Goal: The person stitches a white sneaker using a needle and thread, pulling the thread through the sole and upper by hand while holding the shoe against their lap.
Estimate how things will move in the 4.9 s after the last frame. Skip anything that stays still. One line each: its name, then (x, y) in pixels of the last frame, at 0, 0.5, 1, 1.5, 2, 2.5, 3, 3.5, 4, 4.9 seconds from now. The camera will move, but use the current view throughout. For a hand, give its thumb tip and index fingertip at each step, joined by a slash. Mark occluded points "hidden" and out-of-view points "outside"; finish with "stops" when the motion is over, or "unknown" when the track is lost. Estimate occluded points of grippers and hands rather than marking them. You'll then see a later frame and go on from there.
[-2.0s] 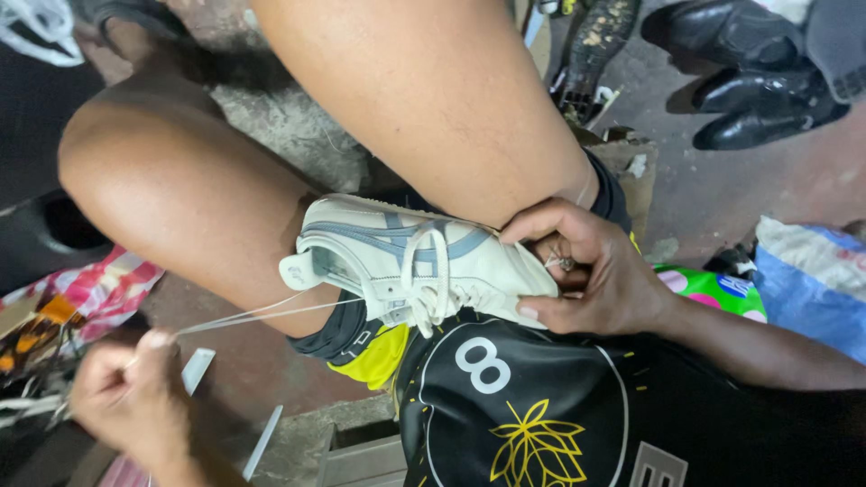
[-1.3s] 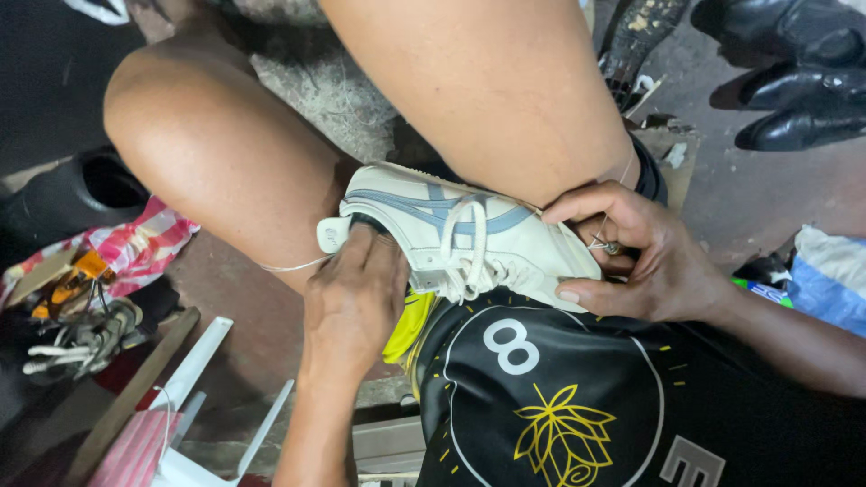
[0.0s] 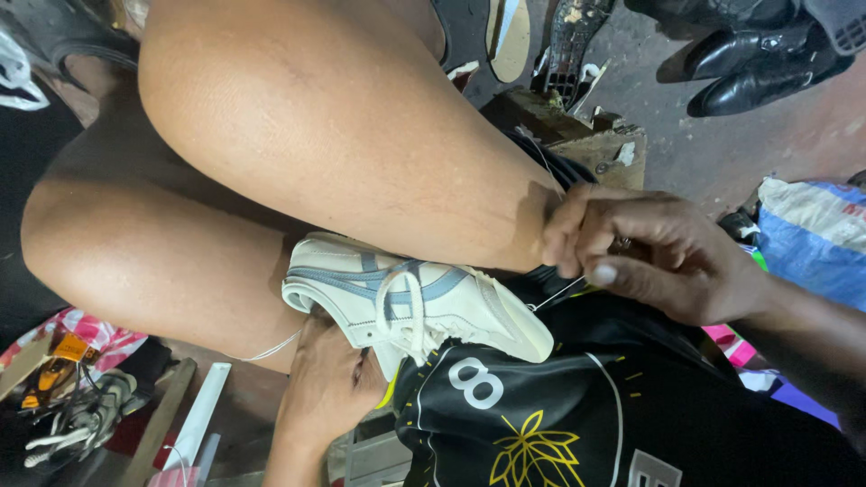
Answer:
white sneaker with blue stripes: (413, 300) (416, 312) (416, 295) (398, 325) (395, 315) (388, 303) (386, 291) (396, 290) (400, 285) (390, 305)
stitching needle with brass handle: (622, 243) (563, 210) (554, 206) (546, 202) (446, 428) (448, 401) (496, 308) (504, 287) (538, 265) (604, 222)
white thread: (558, 294) (555, 161) (567, 200) (522, 260) (275, 350) stops
left hand: (378, 340)/(392, 306) (391, 343)/(393, 329) (458, 382)/(459, 321) (366, 404)/(377, 275) (369, 376)/(371, 274) (396, 365)/(389, 286) (468, 348)/(445, 297) (482, 337)/(491, 316) (495, 320)/(489, 283) (307, 372)/(411, 278)
right hand: (594, 274)/(608, 285) (557, 241)/(569, 272) (553, 244)/(545, 298) (572, 230)/(535, 201) (506, 419)/(442, 409) (521, 410)/(454, 395) (566, 330)/(503, 303) (554, 316)/(510, 299) (544, 312)/(522, 288) (517, 365)/(453, 359)

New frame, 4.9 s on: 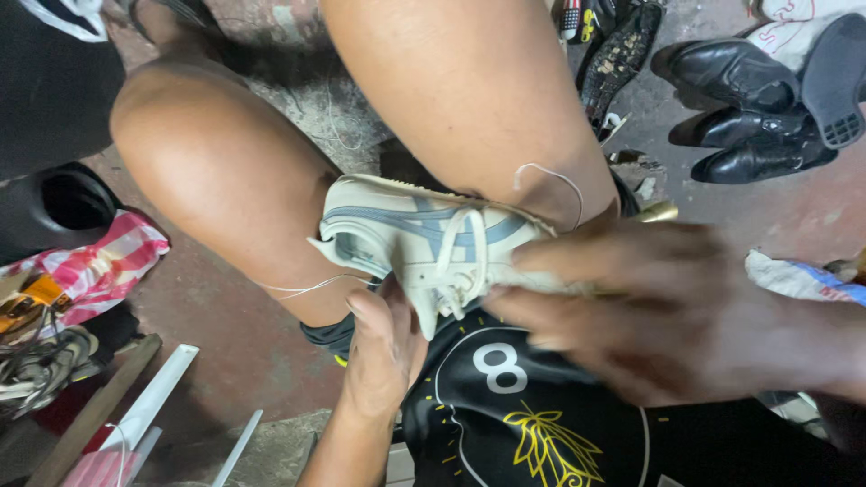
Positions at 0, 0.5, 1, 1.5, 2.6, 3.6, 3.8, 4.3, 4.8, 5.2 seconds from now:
white sneaker with blue stripes: (440, 246) (435, 248) (429, 243) (431, 244) (444, 259) (441, 259) (445, 252) (451, 254) (442, 257) (461, 237)
stitching needle with brass handle: (652, 214) (652, 214) (652, 214) (652, 214) (567, 255) hidden hidden hidden hidden hidden
white thread: (314, 285) (346, 319) (304, 321) (287, 324) hidden hidden hidden hidden hidden (588, 246)
left hand: (348, 295)/(451, 237) (260, 330)/(285, 328) (424, 291)/(414, 280) (428, 306)/(432, 309) (454, 291)/(463, 245) (464, 293)/(467, 258) (472, 279)/(479, 241) (456, 280)/(468, 238) (441, 289)/(446, 253) (412, 293)/(401, 267)
right hand: (557, 321)/(505, 296) (512, 308)/(502, 299) (510, 305)/(499, 304) (516, 312)/(503, 306) (637, 286)/(583, 242) (607, 295)/(561, 233) (595, 273)/(570, 234) (598, 265)/(581, 238) (580, 256)/(630, 232) (622, 264)/(674, 234)

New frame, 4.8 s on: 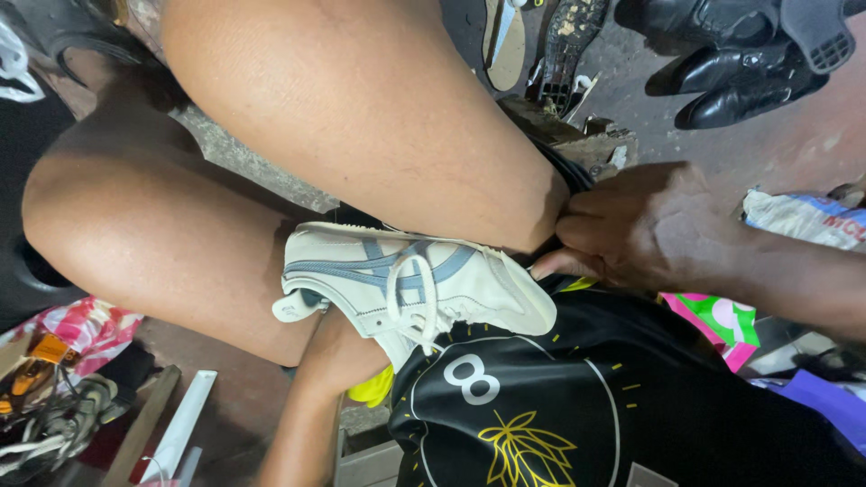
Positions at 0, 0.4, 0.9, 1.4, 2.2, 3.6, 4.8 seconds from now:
white sneaker with blue stripes: (413, 284) (410, 283) (389, 282) (400, 285) (400, 285) (395, 298) (389, 288)
stitching needle with brass handle: hidden hidden hidden (544, 294) hidden (626, 248) hidden
white thread: hidden (543, 268) (541, 284) (502, 311) (458, 324) (593, 314) (523, 257)
left hand: (415, 319)/(416, 280) (365, 352)/(352, 325) (529, 286)/(531, 273) (461, 323)/(466, 303) (424, 331)/(414, 315) (525, 345)/(557, 280) (559, 337)/(513, 196)
right hand: (543, 272)/(592, 239) (581, 281)/(633, 239) (560, 324)/(556, 288) (522, 306)/(510, 294) (509, 311)/(506, 304) (651, 316)/(636, 315) (567, 293)/(527, 247)

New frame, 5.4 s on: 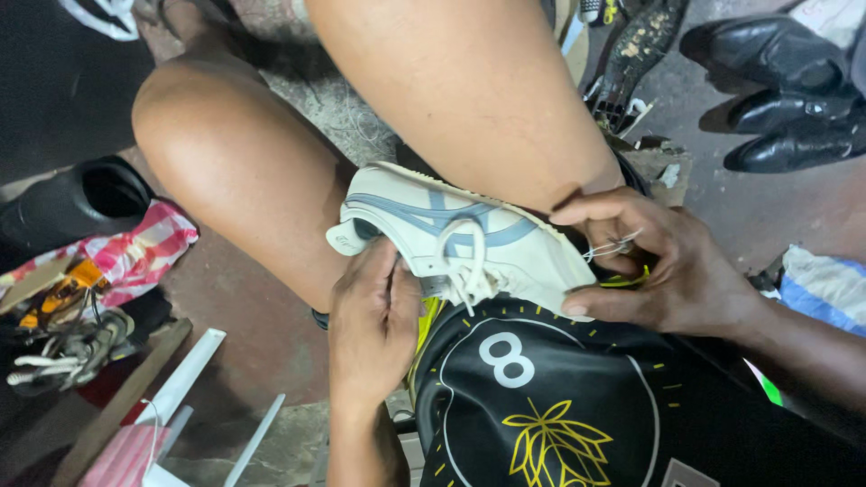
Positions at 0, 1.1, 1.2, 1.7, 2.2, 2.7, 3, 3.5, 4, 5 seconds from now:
white sneaker with blue stripes: (460, 243) (453, 246) (454, 242) (454, 245) (461, 241) (454, 242) (441, 261) (432, 263) (434, 271) (423, 284)
stitching needle with brass handle: (616, 246) (610, 258) (612, 254) (603, 261) (613, 249) (604, 261) (603, 246) (601, 218) (598, 186) (605, 171)
white thread: (612, 246) (608, 258) (609, 258) (334, 291) (351, 273) (587, 266) (566, 242) (559, 295) (584, 177) (571, 248)
left hand: (403, 267)/(412, 249) (427, 284)/(451, 262) (422, 288)/(448, 265) (297, 274)/(267, 322) (291, 293)/(293, 283) (413, 287)/(421, 256) (424, 284)/(428, 264) (418, 289)/(415, 268) (431, 314)/(432, 272) (369, 283)/(399, 245)
right hand: (569, 310)/(560, 222) (557, 307)/(544, 241) (557, 307)/(545, 240) (558, 303)/(549, 243) (567, 298)/(564, 231) (555, 311)/(539, 237) (631, 338)/(611, 232) (606, 277)/(604, 278) (590, 219)/(600, 252) (643, 207)/(608, 186)

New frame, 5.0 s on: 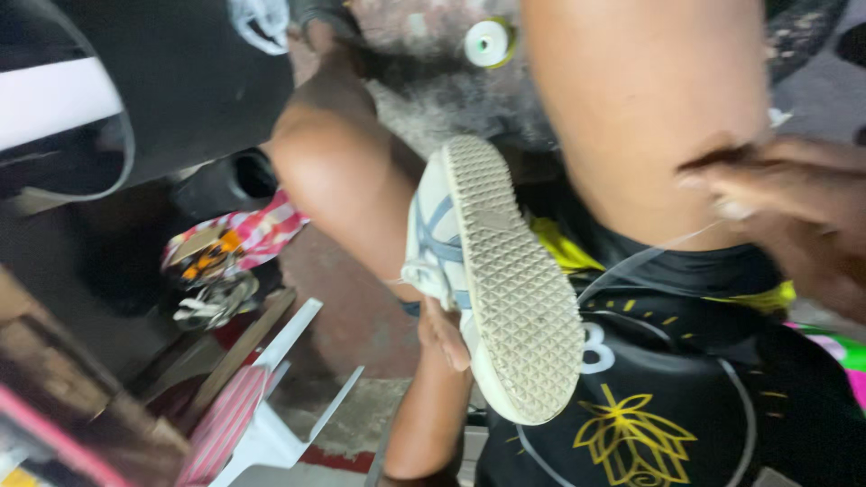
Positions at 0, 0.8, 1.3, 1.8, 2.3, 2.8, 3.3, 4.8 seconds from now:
white sneaker with blue stripes: (494, 277) (488, 263) (484, 247) (499, 238) (502, 238) (505, 236) (504, 231) (527, 213)
stitching needle with brass handle: (693, 173) (536, 365) (586, 296) (623, 251) (628, 252) (620, 260) hidden hidden
white thread: (649, 252) (405, 273) (405, 273) (405, 273) (405, 273) (405, 273) (405, 273) (428, 269)
left hand: (445, 272)/(472, 240) (469, 292)/(476, 230) (544, 333)/(518, 261) (594, 301)/(569, 260) (598, 313)/(595, 267) (592, 298)/(604, 262) (592, 296)/(595, 269) (384, 299)/(385, 286)
right hand: (733, 211)/(695, 189) (601, 368)/(542, 339) (643, 333)/(600, 294) (656, 291)/(623, 259) (682, 302)/(627, 275) (665, 294)/(640, 278) (650, 286)/(638, 269) (591, 295)/(578, 302)

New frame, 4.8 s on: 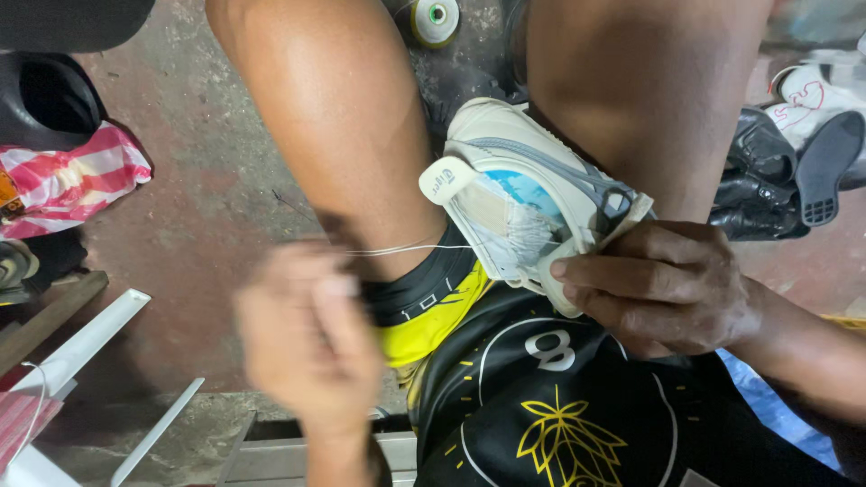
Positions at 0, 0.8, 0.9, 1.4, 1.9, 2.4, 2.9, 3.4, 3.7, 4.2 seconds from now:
white sneaker with blue stripes: (534, 203) (522, 222) (523, 204) (505, 237) (488, 237) (491, 245) (485, 243) (485, 260) (485, 253) (481, 246)
stitching needle with brass handle: hidden (719, 236) (719, 236) (631, 268) (616, 264) (623, 262) (624, 257) (625, 253) (613, 241) hidden
white thread: (406, 249) (373, 259) (374, 253) (358, 258) (349, 261) (351, 260) (345, 257) (340, 265) stops
left hand: (357, 278)/(359, 261) (510, 256)/(512, 244) (514, 256)/(516, 240) (492, 271)/(514, 237) (488, 271)/(510, 235) (484, 282)/(499, 241) (486, 283)/(499, 253) (476, 284)/(487, 247) (482, 284)/(492, 246) (483, 287)/(494, 249)
right hand: (586, 297)/(582, 302) (588, 342)/(587, 331) (587, 337)/(577, 321) (665, 285)/(637, 261) (665, 292)/(627, 252) (653, 283)/(625, 256) (651, 285)/(624, 246) (655, 272)/(628, 249) (653, 271)/(628, 239) (665, 276)/(631, 241)

